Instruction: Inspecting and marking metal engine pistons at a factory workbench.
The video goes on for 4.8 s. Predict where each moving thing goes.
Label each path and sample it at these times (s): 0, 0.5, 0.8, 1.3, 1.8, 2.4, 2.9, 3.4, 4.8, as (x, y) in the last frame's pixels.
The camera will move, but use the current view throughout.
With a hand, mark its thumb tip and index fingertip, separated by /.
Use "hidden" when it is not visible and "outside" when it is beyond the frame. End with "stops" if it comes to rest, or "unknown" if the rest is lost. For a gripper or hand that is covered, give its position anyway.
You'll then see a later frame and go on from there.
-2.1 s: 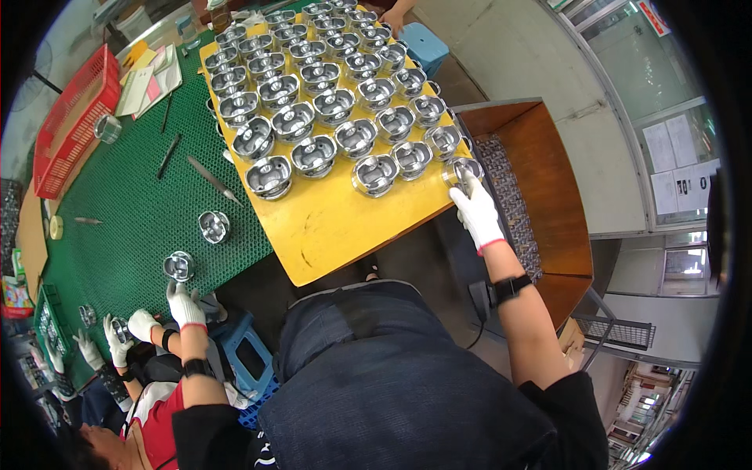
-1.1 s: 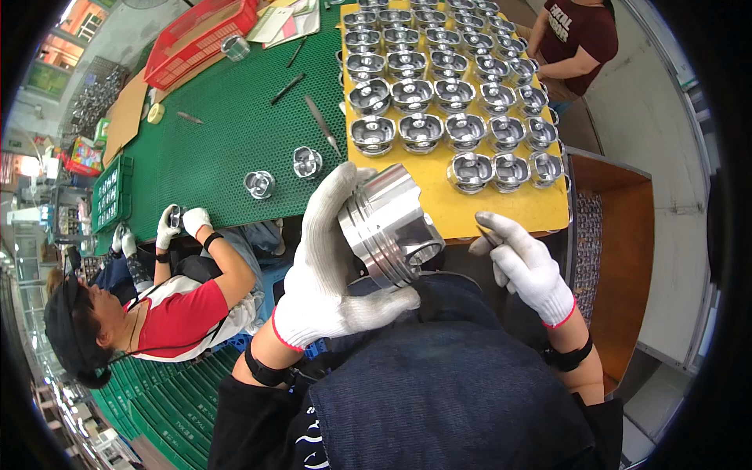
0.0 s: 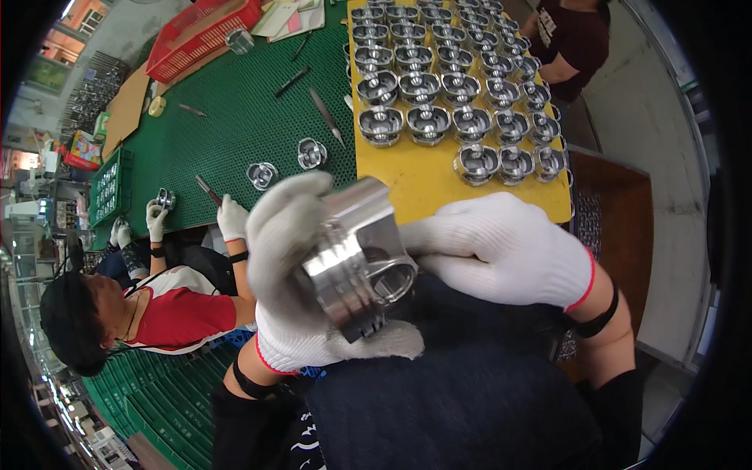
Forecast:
silver metal piston: (358, 256) (367, 217) (366, 225) (257, 158) (264, 179) (250, 178) stops
silver metal piston: (380, 125) (380, 125) (380, 125) (380, 125) (406, 132) (320, 169) (324, 212) (349, 246) (367, 271)
small pointed metal hand tool: hidden (413, 213) (426, 199) (440, 185) hidden hidden hidden hidden hidden
left hand: (417, 321)/(298, 199) (393, 290)/(332, 158) (399, 300)/(345, 172) (239, 164)/(247, 156) (266, 189)/(268, 188) (281, 227)/(250, 186) (296, 211)/(322, 172) (375, 301)/(327, 187) (405, 344)/(324, 211)
right hand: (442, 263)/(413, 245) (471, 218)/(445, 199) (440, 235)/(411, 214) (439, 200)/(434, 175) (433, 155)/(428, 129) (350, 167)/(352, 163) (458, 174)/(445, 161) (433, 208)/(393, 193) (441, 257)/(418, 238)

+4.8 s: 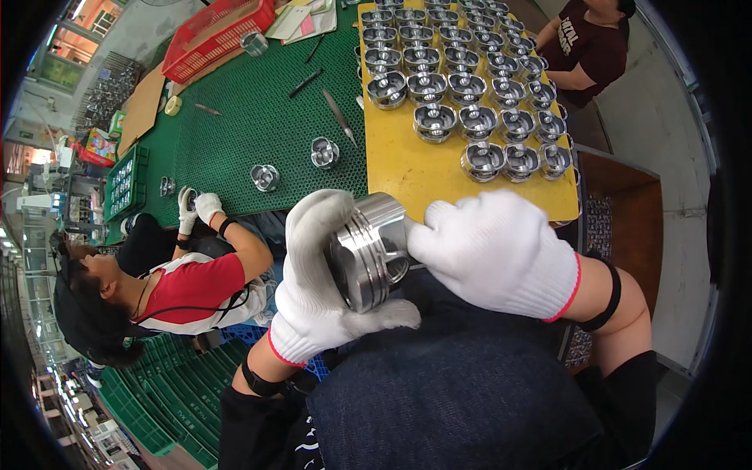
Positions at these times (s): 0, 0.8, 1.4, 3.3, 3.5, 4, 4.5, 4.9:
silver metal piston: (370, 253) (312, 211) (307, 174) hidden (282, 163) stops
silver metal piston: (483, 161) (483, 161) (485, 168) (326, 192) (369, 209) (401, 209) (302, 173) (318, 196)
small pointed metal hand tool: hidden (465, 229) hidden (464, 131) (439, 190) (455, 189) (465, 188) (473, 239)
left hand: (407, 328)/(331, 195) (300, 205)/(304, 200) (300, 183)/(298, 180) (246, 205)/(297, 122) (397, 237)/(350, 154) (427, 296)/(373, 167) (276, 171)/(303, 162) (306, 197)/(310, 191)
right hand: (441, 243)/(420, 225) (474, 242)/(471, 229) (479, 200)/(493, 180) (490, 174)/(454, 139) (493, 204)/(462, 184) (443, 238)/(422, 213) (479, 204)/(466, 185) (482, 252)/(475, 237)

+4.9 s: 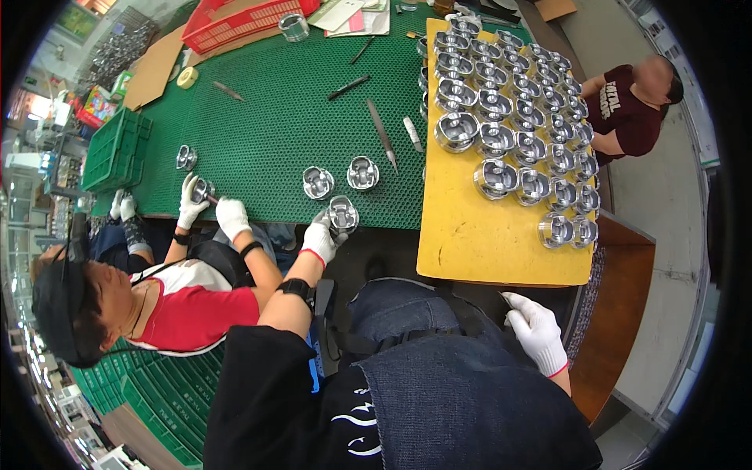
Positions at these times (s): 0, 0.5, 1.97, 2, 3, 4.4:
silver metal piston: (342, 215) (314, 184) stops
silver metal piston: (556, 230) (556, 230) (451, 315) (450, 316) (458, 322) (333, 229)
small pointed metal hand tool: (508, 301) (552, 262) hidden hidden hidden (511, 240)
left hand: (327, 214)/(331, 206) (307, 191)/(309, 184) (513, 398)/(525, 300) (513, 400)/(526, 309) (491, 387)/(524, 319) (303, 232)/(324, 223)
right hand: (515, 315)/(509, 298) (544, 271)/(554, 253) (545, 339)/(533, 317) (540, 340)/(529, 316) (517, 340)/(500, 323) (515, 250)/(510, 242)

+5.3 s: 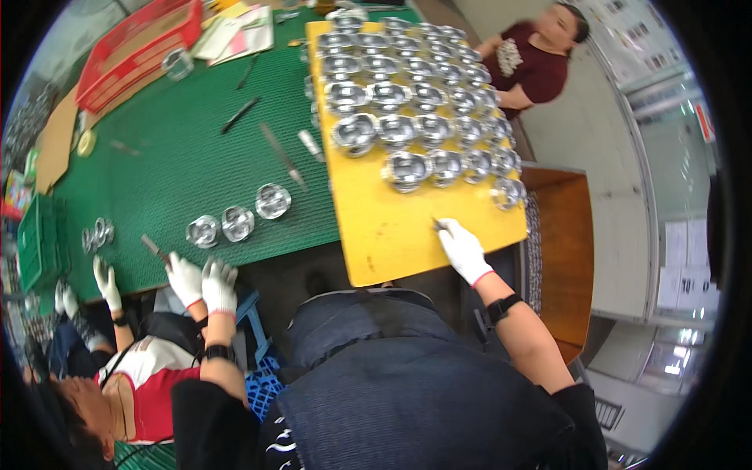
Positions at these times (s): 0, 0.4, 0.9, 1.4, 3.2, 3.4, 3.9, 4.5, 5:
silver metal piston: (508, 193) (508, 193) (485, 197) (450, 351) (448, 351) (452, 348) (257, 280) (195, 198) (197, 221)
small pointed metal hand tool: (438, 223) hidden hidden hidden hidden hidden (428, 229) (433, 236) (433, 238)
left hand: (215, 264)/(211, 255) (238, 317)/(229, 297) (418, 297)/(399, 268) (463, 343)/(411, 268) (480, 392)/(337, 277) (455, 361)/(432, 321) (237, 286)/(244, 273) (191, 195)/(191, 188) (222, 256)/(216, 238)
right hand: (442, 233)/(440, 224) (483, 211)/(488, 187) (487, 201)/(481, 195) (480, 309)/(466, 304) (463, 289)/(441, 281) (439, 309)/(410, 301) (439, 234)/(432, 225) (442, 244)/(442, 234) (415, 191)/(417, 175)

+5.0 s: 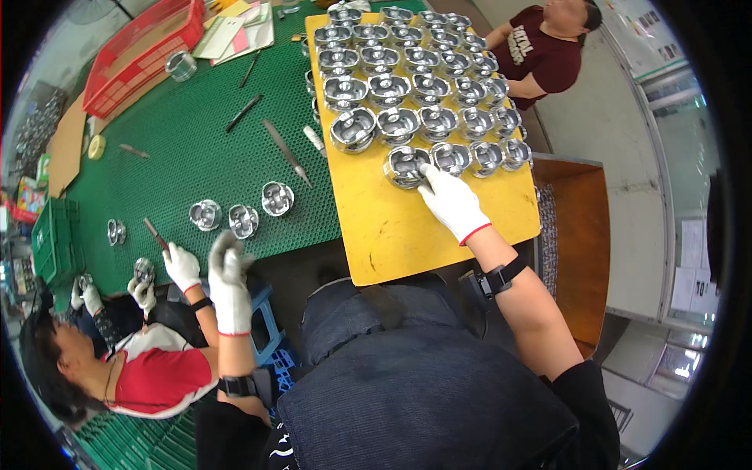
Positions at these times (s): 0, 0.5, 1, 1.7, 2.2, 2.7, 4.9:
silver metal piston: (407, 167) (393, 279) (480, 329) (406, 352) (443, 362) (373, 361) (203, 228)
silver metal piston: (450, 159) (450, 159) (450, 159) (450, 159) (450, 159) (450, 159) (477, 216)
small pointed metal hand tool: (437, 236) (426, 241) (437, 259) (455, 290) (507, 205) (542, 124) (494, 222)
left hand: (231, 249)/(226, 232) (432, 308)/(337, 236) (465, 369)/(418, 265) (404, 381)/(311, 260) (434, 362)/(369, 305) (274, 365)/(349, 285) unknown
right hand: (422, 188)/(425, 172) (432, 280)/(404, 273) (492, 281)/(465, 271) (497, 276)/(471, 268) (439, 314)/(413, 298) (571, 86)/(538, 63) (480, 236)/(473, 226)

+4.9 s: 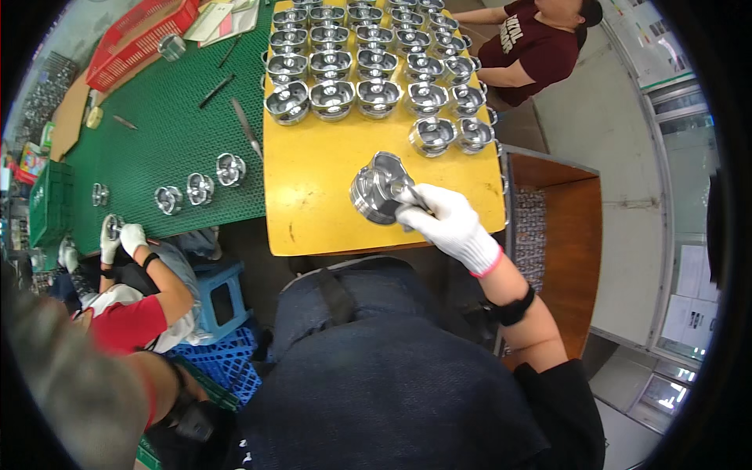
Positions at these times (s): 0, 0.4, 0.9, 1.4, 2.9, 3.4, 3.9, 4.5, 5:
silver metal piston: (382, 188) (248, 290) (207, 347) (117, 352) (182, 212) (177, 207) stops
silver metal piston: (432, 136) (432, 136) (432, 136) (432, 136) (432, 136) (429, 137) (267, 199) (253, 294) (153, 304)
small pointed metal hand tool: (421, 202) hidden hidden hidden (399, 241) hidden hidden hidden (318, 173)
right hand: (400, 216)/(397, 205) (362, 301)/(315, 262) (302, 294)/(276, 277) (367, 198)/(298, 171) (401, 253)/(399, 240) (431, 166)/(443, 151) (333, 246)/(317, 226) (346, 250)/(311, 234) (348, 219)/(303, 180)

